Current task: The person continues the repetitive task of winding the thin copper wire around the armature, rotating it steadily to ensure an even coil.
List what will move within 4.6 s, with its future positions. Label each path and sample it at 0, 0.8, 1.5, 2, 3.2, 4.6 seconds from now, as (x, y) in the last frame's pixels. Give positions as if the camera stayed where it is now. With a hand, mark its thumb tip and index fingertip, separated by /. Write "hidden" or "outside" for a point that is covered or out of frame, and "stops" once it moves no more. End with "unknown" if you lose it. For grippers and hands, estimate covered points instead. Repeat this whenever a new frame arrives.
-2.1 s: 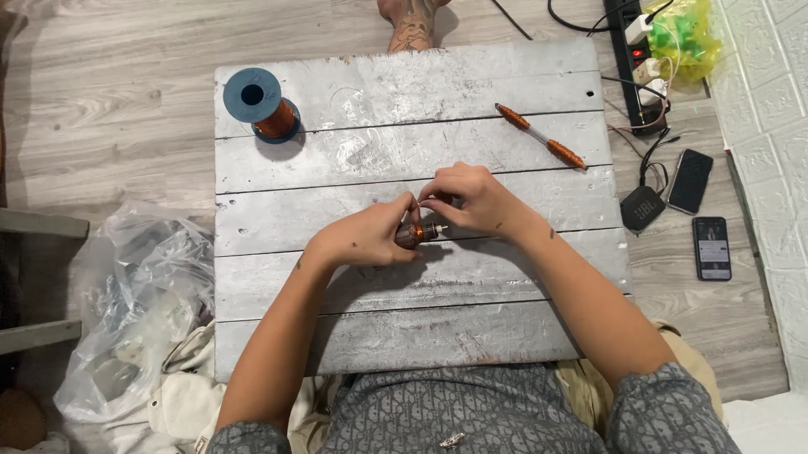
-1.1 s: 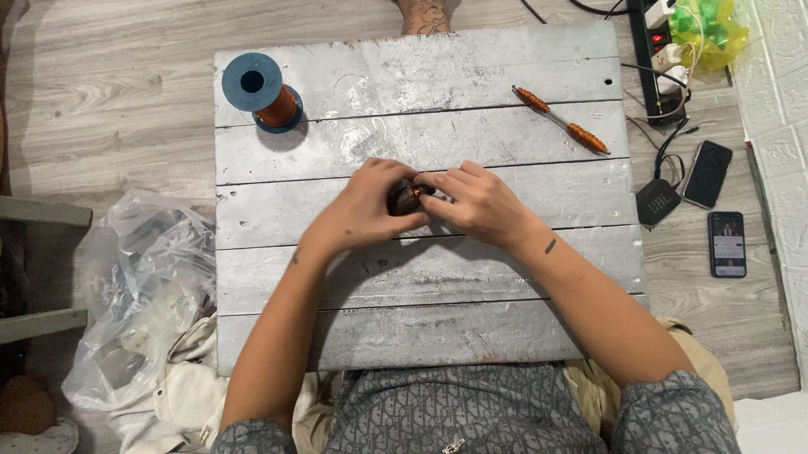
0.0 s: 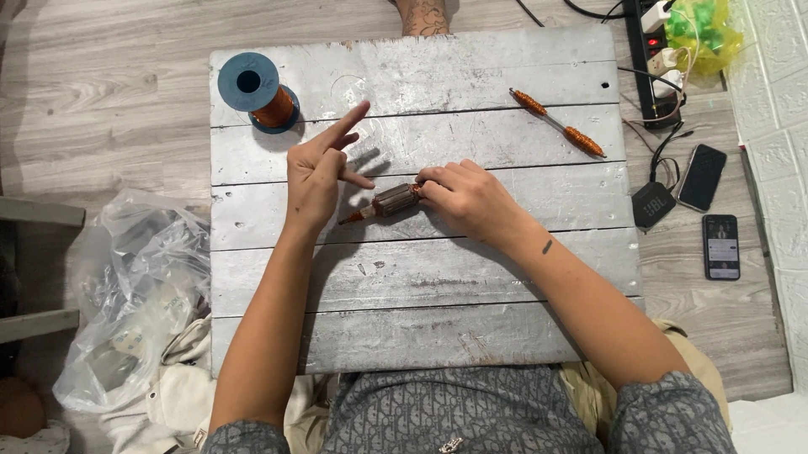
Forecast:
motor armature with copper windings: (394, 201) (395, 187) (384, 155) (385, 159) (424, 214) (413, 205)
pen wrapped in copper wire: (557, 122) (557, 122) (557, 122) (552, 127) (551, 137) (522, 157)
left hand: (342, 160)/(364, 111) (412, 195)/(400, 169) (405, 166)/(387, 138) (392, 173)/(383, 150) (419, 207)/(420, 204) (424, 216)/(410, 204)
right hand: (418, 194)/(429, 197) (427, 180)/(424, 185) (432, 177)/(433, 178) (432, 191)/(435, 190) (448, 173)/(450, 173) (438, 202)/(442, 200)

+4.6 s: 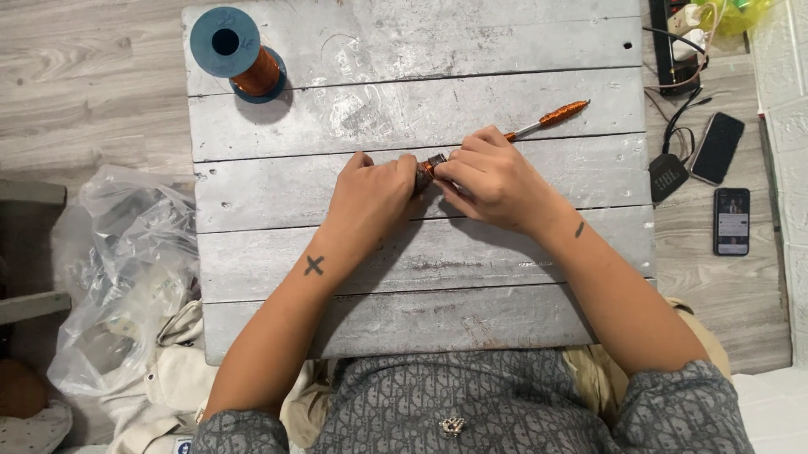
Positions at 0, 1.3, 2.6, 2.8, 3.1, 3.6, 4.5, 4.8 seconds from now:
motor armature with copper windings: (409, 180) (407, 177) (348, 122) (312, 105) (265, 93) (249, 88) (382, 152) (386, 160)
pen wrapped in copper wire: (530, 127) (471, 131) (489, 128) (511, 102) (554, 80) (593, 70) (623, 45) (623, 45)
left hand: (421, 193)/(406, 179) (422, 192)/(409, 171) (367, 119)/(370, 118) (323, 99)/(333, 102) (258, 78)/(278, 82) (242, 70)/(258, 85) (407, 152)/(399, 141) (412, 169)/(400, 160)
right hand: (436, 178)/(440, 176) (436, 173)/(434, 174) (472, 126)/(478, 121) (494, 103)/(494, 100) (536, 81)/(533, 81) (583, 64)/(589, 65) (416, 162)/(413, 132) (428, 164)/(431, 166)

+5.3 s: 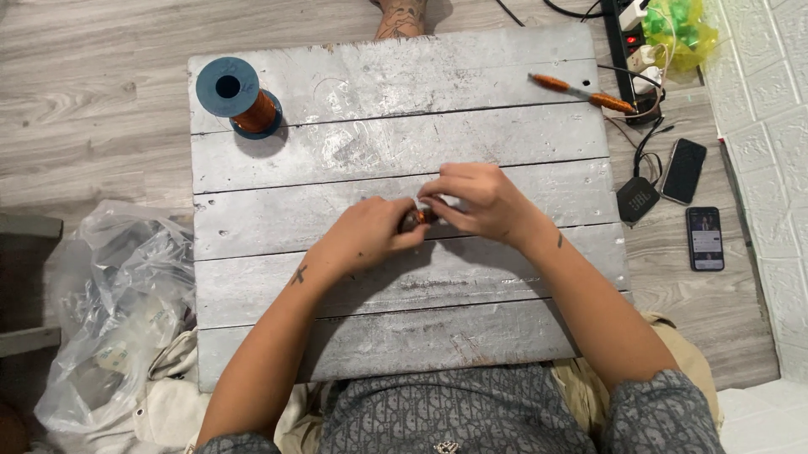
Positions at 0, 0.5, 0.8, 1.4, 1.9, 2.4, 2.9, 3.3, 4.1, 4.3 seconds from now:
motor armature with copper windings: (408, 221) (377, 188) (375, 183) (382, 188) (380, 179) (375, 178) (389, 181) (398, 200) (414, 224) (401, 200)
pen wrapped in copper wire: (582, 93) (578, 105) (580, 106) (518, 117) stops
left hand: (428, 232)/(408, 230) (395, 188)/(387, 201) (395, 184)/(370, 200) (399, 193)/(387, 201) (399, 183)/(385, 191) (395, 181)/(383, 188) (407, 188)/(396, 187) (419, 212)/(409, 199) (428, 238)/(409, 224) (419, 216)/(395, 200)
right hand: (424, 199)/(419, 197) (425, 205)/(427, 203) (577, 113)/(552, 93) (504, 122)/(492, 111) (510, 113)/(497, 100) (500, 123)/(489, 104) (475, 155)/(452, 116) (429, 205)/(429, 188) (425, 195)/(425, 195) (424, 208)/(427, 209)

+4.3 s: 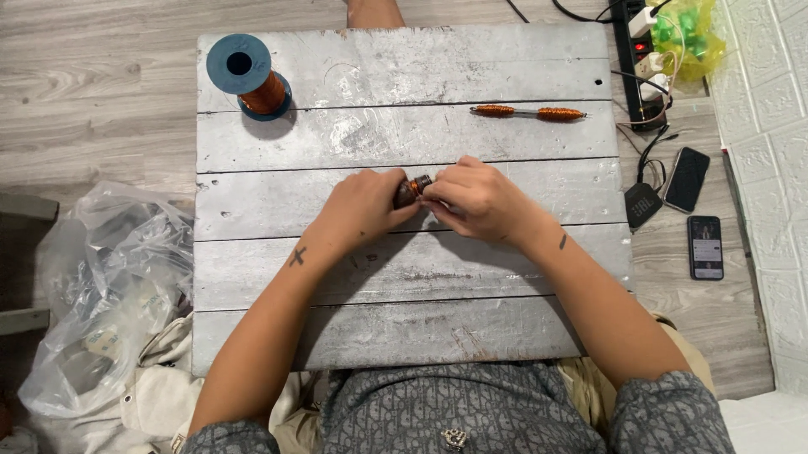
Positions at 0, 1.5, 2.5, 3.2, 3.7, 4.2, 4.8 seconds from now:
motor armature with copper windings: (403, 193) (392, 183) (382, 178) (400, 219) (379, 179) (365, 154) (275, 108)
pen wrapped in copper wire: (528, 112) (526, 141) (475, 161) (477, 160) (461, 186) (460, 178) (519, 142)
left hand: (421, 210)/(397, 193) (401, 199)/(387, 195) (396, 193)/(381, 189) (411, 234)/(389, 239) (403, 188)/(394, 183) (386, 152)/(389, 159) (271, 91)/(293, 105)
right hand: (426, 201)/(429, 201) (423, 200)/(418, 196) (412, 195)/(411, 190) (417, 193)/(416, 195) (410, 201)/(405, 196) (416, 196)/(416, 174) (474, 143)/(472, 121)

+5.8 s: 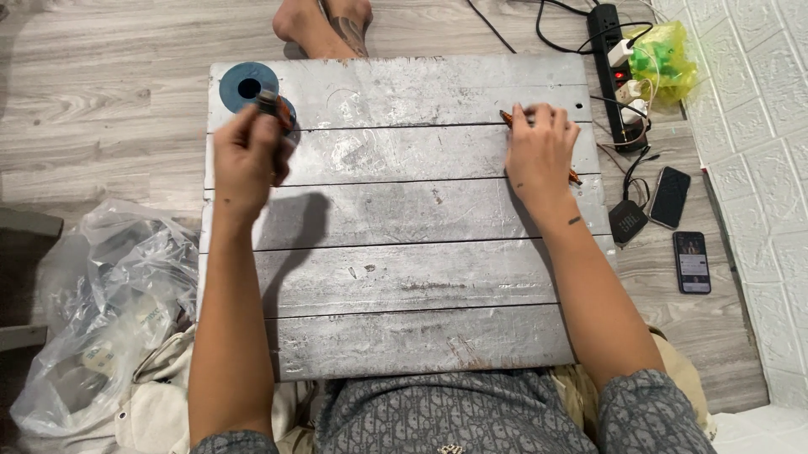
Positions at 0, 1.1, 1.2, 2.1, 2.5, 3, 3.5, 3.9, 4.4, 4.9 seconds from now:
motor armature with copper windings: (268, 126) (398, 212) (390, 205) (389, 207) (387, 219) (387, 192) (402, 222) (396, 197) (391, 195) (407, 221)
pen wrapped in copper wire: (540, 148) (544, 147) (544, 147) (544, 147) (534, 151) (538, 166) (531, 177) (514, 183) (498, 180) (487, 182)
left hand: (274, 114)/(287, 127) (409, 232)/(391, 226) (401, 226)/(383, 224) (399, 225)/(383, 228) (410, 241)/(396, 238) (403, 211)/(382, 216) (415, 241)/(401, 235) (411, 216)/(391, 218) (413, 215)/(389, 220) (431, 230)/(395, 241)
right hand: (513, 130)/(513, 113) (418, 216)/(410, 215) (415, 218)/(410, 215) (411, 220)/(408, 219) (408, 216)/(407, 212) (412, 209)/(408, 208) (422, 199)/(418, 198) (424, 204)/(420, 204) (424, 199)/(422, 197) (424, 193)/(421, 193)

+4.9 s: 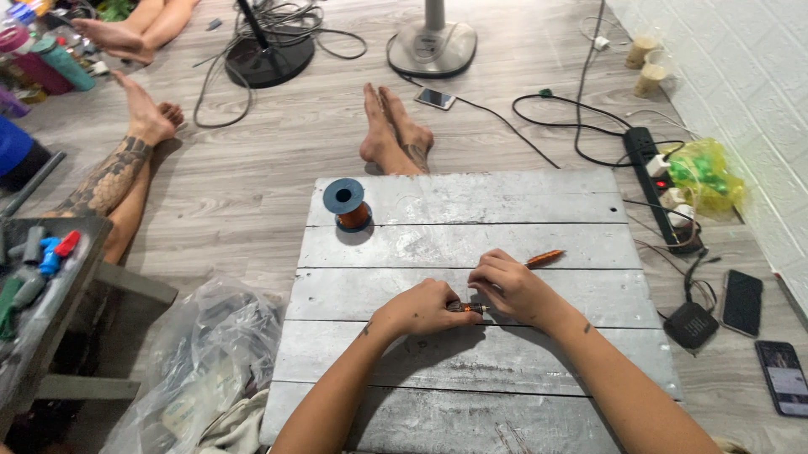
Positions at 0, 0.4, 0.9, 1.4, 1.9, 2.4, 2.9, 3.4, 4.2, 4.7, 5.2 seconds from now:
motor armature with copper windings: (457, 308) (456, 304) (450, 316) (434, 290) (428, 278) (425, 277) (426, 279) (423, 279) (442, 296) (445, 296) (432, 274)
pen wrapped in copper wire: (519, 267) (508, 257) (508, 257) (508, 257) (508, 257) (508, 257) (508, 257) (508, 257) (500, 254) (517, 261) (511, 261)
left hand: (479, 317)/(445, 327) (474, 319)/(452, 325) (458, 322)/(431, 329) (441, 305)/(419, 296) (443, 286)/(424, 295) (440, 283)/(418, 293) (443, 285)/(419, 294) (439, 284)/(421, 295) (459, 304)/(448, 316) (466, 299)/(445, 313) (450, 272)/(441, 291)
right hand: (473, 283)/(471, 283) (475, 264)/(477, 260) (478, 281)/(480, 281) (479, 272)/(461, 233) (553, 279)/(566, 219) (596, 249)/(616, 210) (565, 245)/(562, 241) (467, 282)/(460, 273) (462, 274)/(457, 273) (470, 291)/(465, 289) (464, 287)/(463, 287)

